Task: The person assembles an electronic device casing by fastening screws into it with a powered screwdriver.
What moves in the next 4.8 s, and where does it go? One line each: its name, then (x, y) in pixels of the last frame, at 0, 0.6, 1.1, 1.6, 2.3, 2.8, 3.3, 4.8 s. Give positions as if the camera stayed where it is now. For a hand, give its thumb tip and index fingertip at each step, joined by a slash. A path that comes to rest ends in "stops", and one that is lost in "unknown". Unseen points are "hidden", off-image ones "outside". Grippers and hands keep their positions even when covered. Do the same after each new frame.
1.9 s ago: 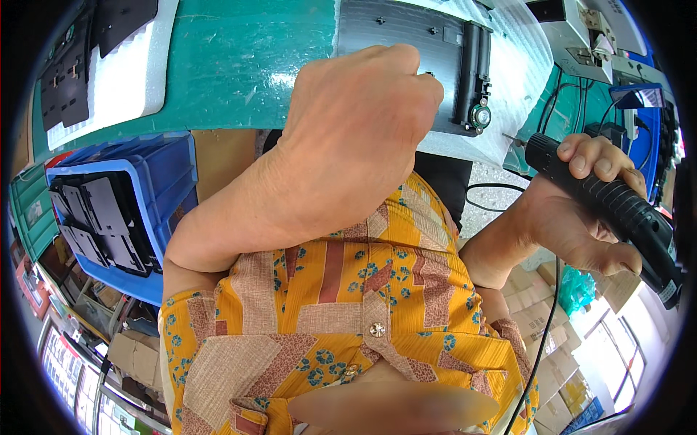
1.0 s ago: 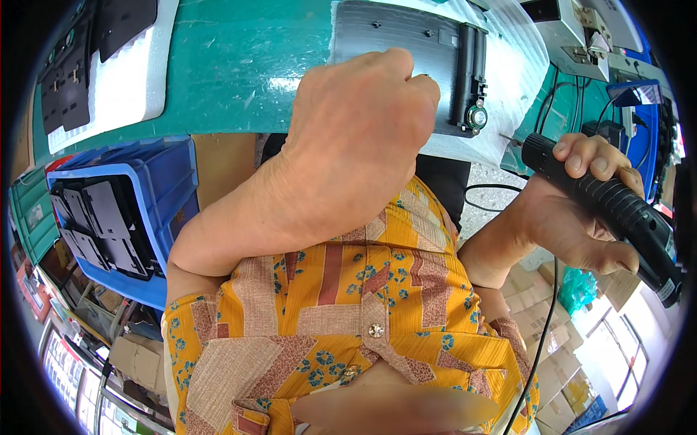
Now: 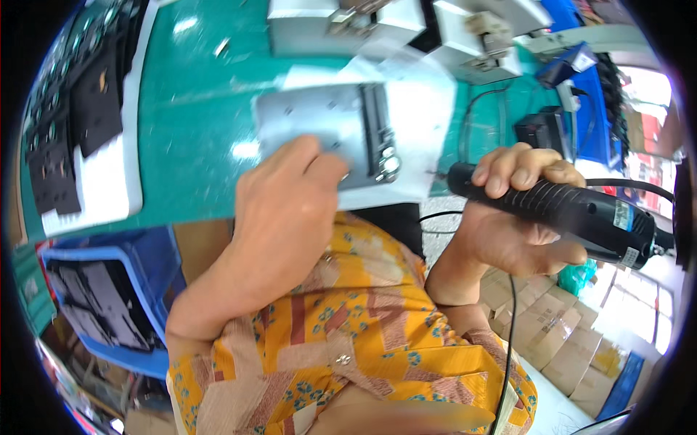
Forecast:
black electric screwdriver: (555, 209) (620, 130) (611, 87) (606, 64) (513, 185) (465, 196) (467, 191) (435, 247)
black plastic device casing: (325, 136) (325, 133) (325, 130) (322, 140) (321, 141) (318, 139) (318, 139) (312, 128)
left hand: (328, 179)/(331, 174) (322, 184)/(331, 176) (319, 180)/(328, 177) (322, 188)/(327, 182) (320, 197)/(321, 187) (327, 196)/(325, 187) (329, 195)/(326, 184) (335, 178)/(327, 173)
right hand: (575, 294)/(566, 171) (654, 232)/(643, 113) (652, 208)/(628, 75) (661, 126)/(622, 48) (605, 304)/(562, 150) (569, 333)/(498, 157) (575, 318)/(491, 149) (486, 382)/(413, 178)

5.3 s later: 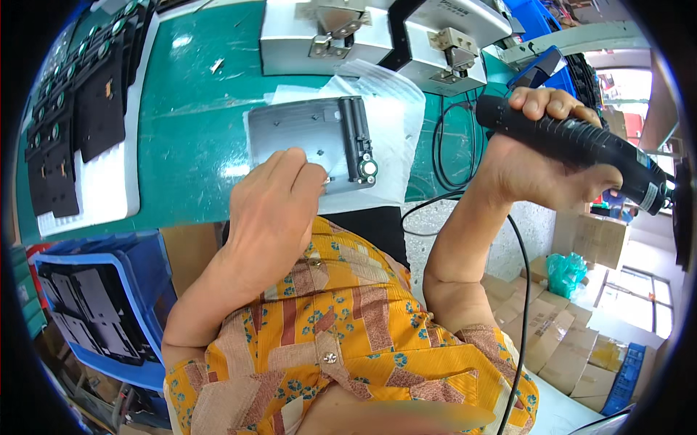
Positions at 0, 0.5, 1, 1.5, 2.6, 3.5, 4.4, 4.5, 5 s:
black electric screwdriver: (572, 144) (585, 119) (580, 88) (551, 110) (442, 174) (419, 203) (514, 152) (518, 131) (473, 126)
black plastic device casing: (310, 147) (323, 140) (319, 142) (310, 145) (310, 143) (310, 140) (308, 129) stops
left hand: (312, 190)/(315, 185) (317, 192)/(326, 179) (317, 195)/(323, 182) (310, 192)/(315, 179) (304, 201)/(303, 191) (303, 205)/(303, 191) (302, 181)/(293, 171) (309, 181)/(304, 145) (341, 141)/(329, 85)
right hand: (614, 202)/(592, 112) (623, 206)/(605, 93) (629, 169)/(585, 56) (633, 182)/(576, 76) (567, 294)/(452, 131) (516, 357)/(406, 156) (572, 209)/(525, 114) (565, 163)/(531, 106) (528, 122)/(501, 104)

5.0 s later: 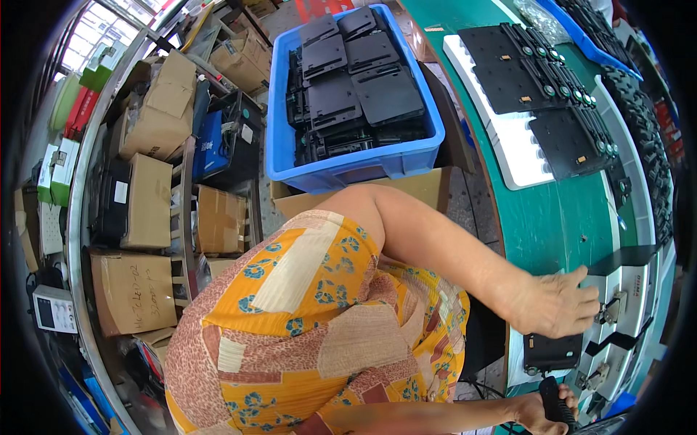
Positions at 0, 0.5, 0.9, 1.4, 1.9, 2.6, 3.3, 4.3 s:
black electric screwdriver: (555, 406) (557, 408) (560, 403) (558, 404) (558, 403) (556, 420) (553, 427) (549, 426)
black plastic device casing: (552, 348) (555, 307) (383, 126) (325, 106) stops
left hand: (537, 330)/(577, 314) (543, 287)/(552, 279) (342, 147)/(344, 147) (307, 127)/(307, 128) (326, 129)/(322, 136) (333, 130)/(321, 118) (544, 132)/(533, 94) (506, 120)/(480, 67)
right hand: (566, 432)/(572, 414) (568, 432)/(574, 405) (572, 431)/(577, 402) (569, 433)/(572, 399) (570, 430)/(574, 400) (560, 430)/(573, 405) outside/(567, 413) (549, 426)/(563, 410)

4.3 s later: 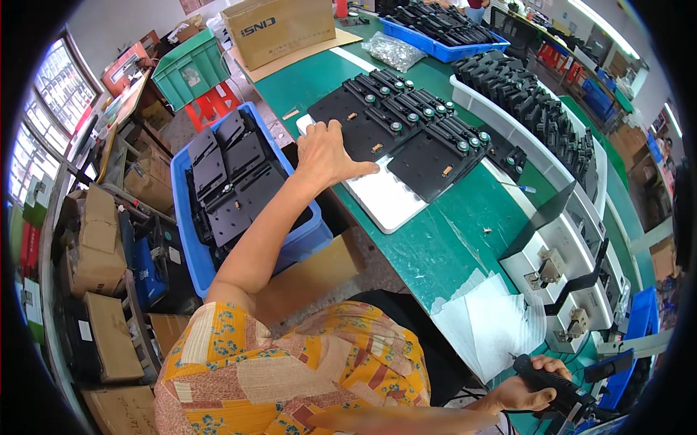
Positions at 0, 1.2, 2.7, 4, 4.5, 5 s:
black plastic device casing: (368, 133) (471, 322) (477, 316) stops
left hand: (372, 169)/(335, 132) (436, 329)/(482, 281) (470, 352)/(486, 343) (476, 349)/(486, 345) (478, 351)/(484, 345) (466, 334)/(476, 334)
right hand: (550, 390)/(561, 367) (550, 408)/(568, 367) outside/(568, 373) outside/(568, 374) (544, 431)/(567, 373) (547, 431)/(568, 373)

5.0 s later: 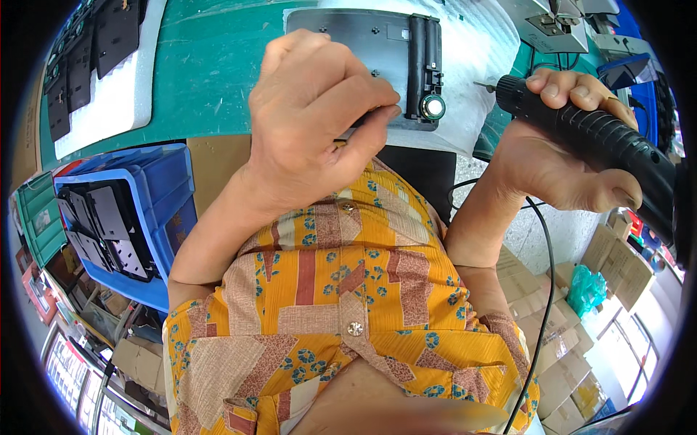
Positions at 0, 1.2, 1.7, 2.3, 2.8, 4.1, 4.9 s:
left hand: (373, 107)/(383, 98) (383, 112)/(399, 102) (390, 112)/(413, 94) (405, 106)/(433, 94) (412, 121)/(419, 106) outside unknown
right hand: (624, 234)/(621, 112) (627, 248)/(615, 108) (628, 252)/(617, 112) (624, 247)/(622, 117) (616, 255)/(621, 122) (621, 246)/(624, 119) (610, 230)/(619, 111)

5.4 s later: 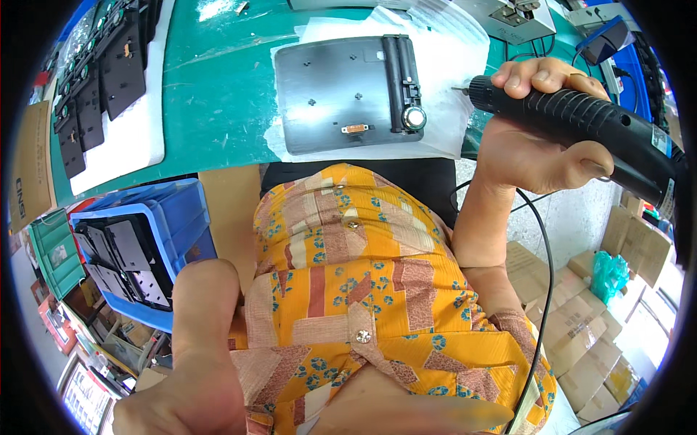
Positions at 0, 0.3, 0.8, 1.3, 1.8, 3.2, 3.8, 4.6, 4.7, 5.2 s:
black electric screwdriver: (577, 120) (573, 117) (571, 117) (580, 130) (601, 12) hidden outside (580, 99) (582, 98) (575, 94)
left hand: outside outside/(150, 424) (377, 144)/(404, 122) (386, 150)/(410, 125) (394, 151)/(414, 129) (419, 161)/(438, 132) (415, 161)/(433, 132) (413, 144)/(430, 125) stops
right hand: (601, 196)/(585, 75) (607, 206)/(584, 84) (610, 215)/(588, 95) (598, 234)/(589, 88) unknown

